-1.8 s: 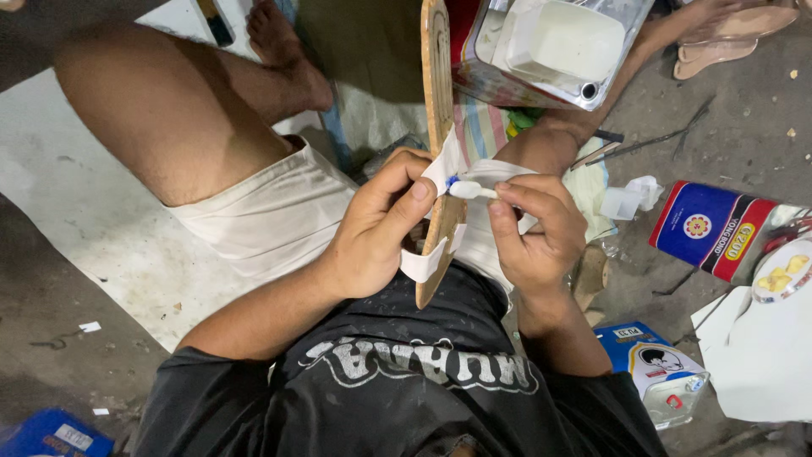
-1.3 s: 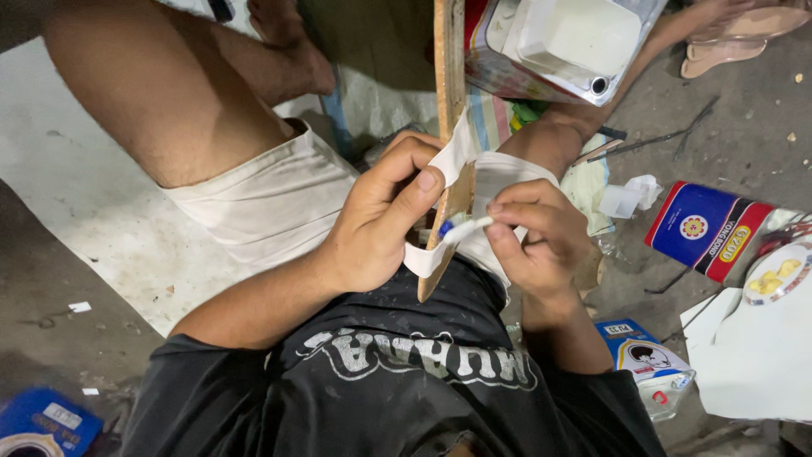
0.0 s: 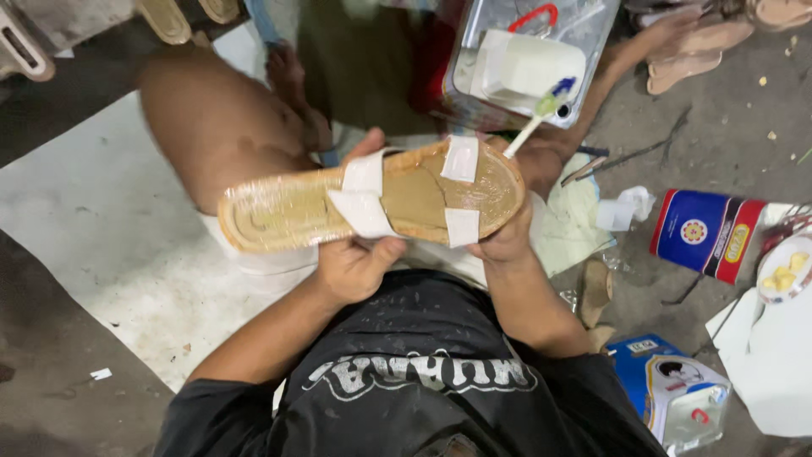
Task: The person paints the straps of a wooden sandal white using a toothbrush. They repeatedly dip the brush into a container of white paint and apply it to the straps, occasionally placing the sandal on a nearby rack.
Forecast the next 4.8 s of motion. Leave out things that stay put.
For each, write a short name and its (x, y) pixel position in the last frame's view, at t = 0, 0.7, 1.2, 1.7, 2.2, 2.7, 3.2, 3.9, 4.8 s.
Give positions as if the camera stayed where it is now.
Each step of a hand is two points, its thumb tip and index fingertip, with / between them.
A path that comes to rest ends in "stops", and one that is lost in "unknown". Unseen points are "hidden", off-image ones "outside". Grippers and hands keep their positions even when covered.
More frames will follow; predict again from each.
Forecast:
white and blue toothbrush: (529, 128) (549, 86) (538, 126) (532, 111) (503, 138) (516, 183) (585, 103) (610, 111) (506, 190)
tan sandal with white straps: (374, 197) (311, 206) (242, 133) (180, 67) (122, 6) stops
tan sandal with white straps: hidden hidden hidden hidden (80, 87) (411, 137) (418, 173) (432, 150) (441, 154)
left hand: (399, 241)/(382, 158) (334, 224)/(276, 124) (109, 48)/(43, 46) unknown
right hand: (475, 213)/(476, 164) (460, 150)/(488, 137) (487, 142)/(511, 139) (484, 134)/(503, 130) (459, 150)/(476, 144) (461, 236)/(487, 215) (592, 121)/(603, 103) (625, 126)/(627, 111) (515, 200)/(519, 186)

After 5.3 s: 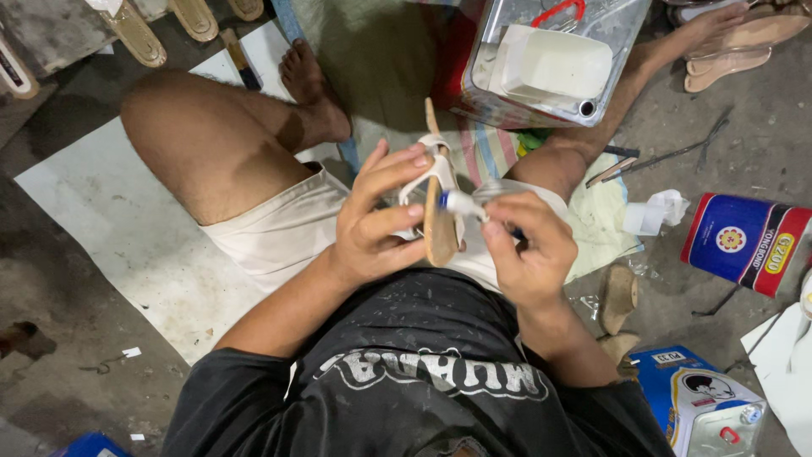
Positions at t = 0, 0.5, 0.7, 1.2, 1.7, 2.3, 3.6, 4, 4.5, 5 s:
white and blue toothbrush: (482, 213) (487, 233) (495, 212) (502, 233) (496, 211) (498, 213) (608, 126) (491, 200) (491, 220) (495, 224)
tan sandal with white straps: (436, 190) (445, 215) (455, 229) (454, 230) (436, 239) (425, 234) (414, 213) (446, 232) (442, 227) (439, 214)
left hand: (445, 242)/(418, 203) (457, 274)/(430, 190) (453, 296)/(441, 198) (439, 296)/(446, 174) (413, 246)/(435, 160) (399, 214)/(421, 134) (393, 198)/(384, 129) (429, 244)/(417, 146) (431, 235)/(414, 133) (423, 217)/(391, 132)
right hand: (486, 226)/(492, 214) (493, 232)/(499, 220) (504, 217)/(509, 205) (515, 230)/(518, 218) (505, 212)/(508, 200) (517, 222)/(516, 213) (608, 127)/(610, 117) (493, 208)/(498, 195) (495, 223)/(503, 211) (498, 228)/(507, 219)

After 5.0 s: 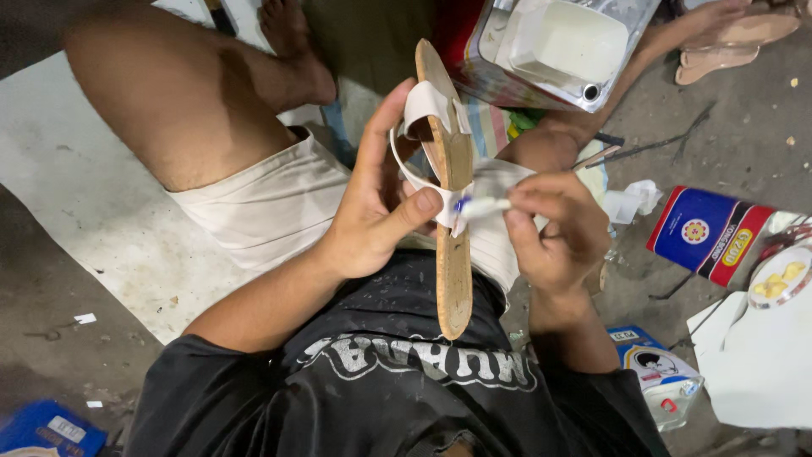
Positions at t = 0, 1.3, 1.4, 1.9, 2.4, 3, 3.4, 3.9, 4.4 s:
white and blue toothbrush: (502, 204) (537, 291) (508, 298) (595, 98) (598, 54) (454, 209) (462, 229) (478, 219) (523, 160)
tan sandal with white straps: (450, 190) (429, 136) (441, 139) (468, 124) (413, 124) (424, 178) (423, 165) (442, 178) (454, 207)
left hand: (435, 193)/(399, 94) (408, 133)/(355, 51) (411, 131)/(363, 49) (442, 174)/(426, 90) (426, 174)/(389, 95) (430, 198)/(415, 191) (428, 171)/(412, 167) (442, 205)/(428, 151) (426, 244)/(462, 192)
right hand: (505, 208)/(517, 199) (493, 268)/(521, 244) (486, 246)/(518, 232) (590, 117)/(603, 95) (603, 68)/(597, 56) (460, 221)/(458, 204) (467, 235)/(468, 221) (483, 223)/(487, 209) (519, 172)/(535, 153)

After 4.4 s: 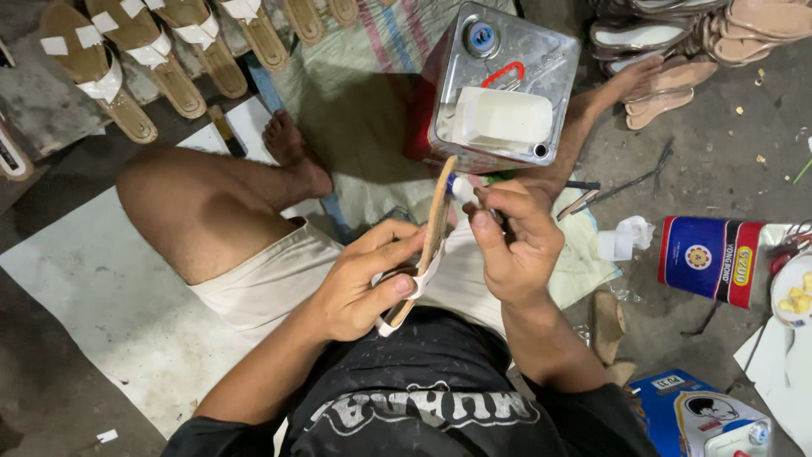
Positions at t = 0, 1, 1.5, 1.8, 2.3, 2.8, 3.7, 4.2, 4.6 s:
white and blue toothbrush: (480, 203) (469, 236) (457, 260) (543, 116) (564, 163) (461, 228) (460, 224) (451, 256) (462, 279)
tan sandal with white straps: (426, 248) (431, 246) (423, 226) (401, 227) (396, 212) (412, 203) (416, 205) (415, 203) (404, 193)
left hand: (406, 282)/(430, 234) (401, 267)/(422, 208) (387, 242)/(402, 192) (375, 214)/(402, 218) (368, 203)/(390, 210) (390, 212)/(412, 221) (393, 214)/(414, 225) (387, 209)/(408, 218) (371, 202)/(396, 209)
right hand: (479, 213)/(487, 196) (479, 233)/(476, 226) (475, 248)/(476, 239) (544, 122)/(540, 110) (565, 164)/(567, 153) (465, 235)/(462, 221) (468, 232)/(465, 220) (458, 254)/(459, 245) (475, 284)/(472, 269)

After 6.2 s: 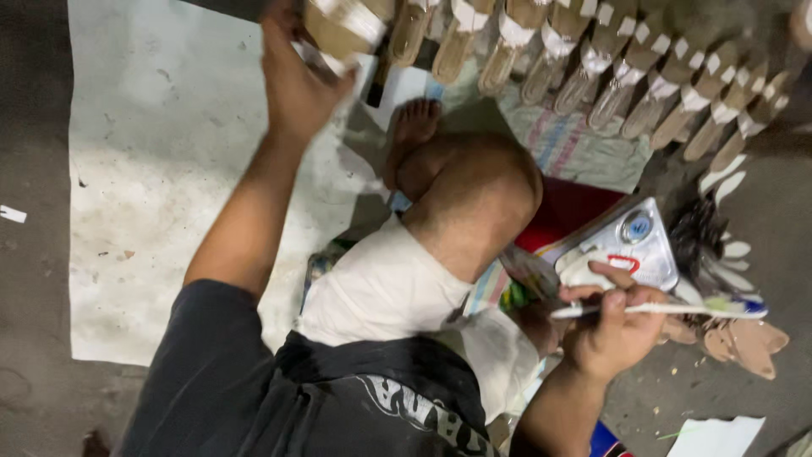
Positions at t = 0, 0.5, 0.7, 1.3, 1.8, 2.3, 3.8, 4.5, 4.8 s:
white and blue toothbrush: (666, 308) (636, 287) (634, 283) (579, 271) (595, 354) (603, 371) (659, 295) (577, 324) (575, 329)
tan sandal with white straps: (345, 25) (341, 6) outside outside stops
tan sandal with white straps: hidden hidden hidden (439, 70) (547, 303) (581, 295) (561, 269) (581, 282) (582, 286)
right hand: (618, 292)/(630, 295) (593, 270)/(607, 277) (591, 268)/(605, 276) (522, 267)/(542, 271) (536, 376)/(555, 367) (536, 366)/(560, 370) (658, 302)/(657, 292) (573, 339)/(588, 331) (572, 341)/(586, 337)

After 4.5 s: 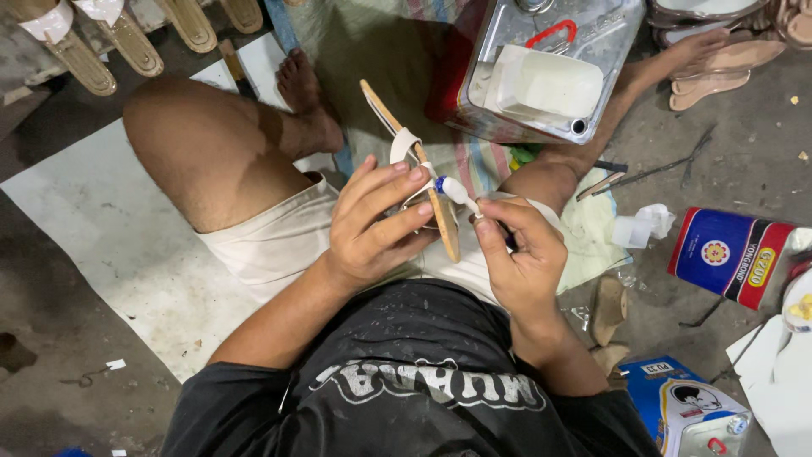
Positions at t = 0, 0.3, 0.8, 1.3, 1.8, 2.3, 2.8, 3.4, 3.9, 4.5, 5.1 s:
white and blue toothbrush: (475, 207) (474, 213) (470, 232) (487, 225) (497, 239) (502, 188) (473, 223) (484, 222) (481, 246) (460, 215) (578, 88)
tan sandal with white straps: (416, 171) (419, 175) (436, 200) (451, 232) (453, 243) (436, 239) (426, 246) (416, 240) (409, 219) (399, 217) (408, 227)
left hand: (443, 228)/(428, 205) (444, 232)/(424, 213) (438, 252)/(417, 206) (445, 294)/(435, 198) (440, 303)/(444, 187) (409, 243)/(437, 165) (391, 214)/(426, 147) (380, 206)/(409, 140) (366, 196)/(392, 130) (341, 150)/(407, 137) (386, 192)/(397, 150)
right hand: (482, 223)/(487, 207) (481, 227)/(487, 214) (477, 235)/(482, 223) (494, 228)/(498, 216) (507, 236)/(508, 227) (515, 195)/(517, 182) (483, 220)/(485, 210) (501, 221)/(499, 211) (496, 232)/(489, 227) (481, 221)/(477, 210) (582, 98)/(583, 87)

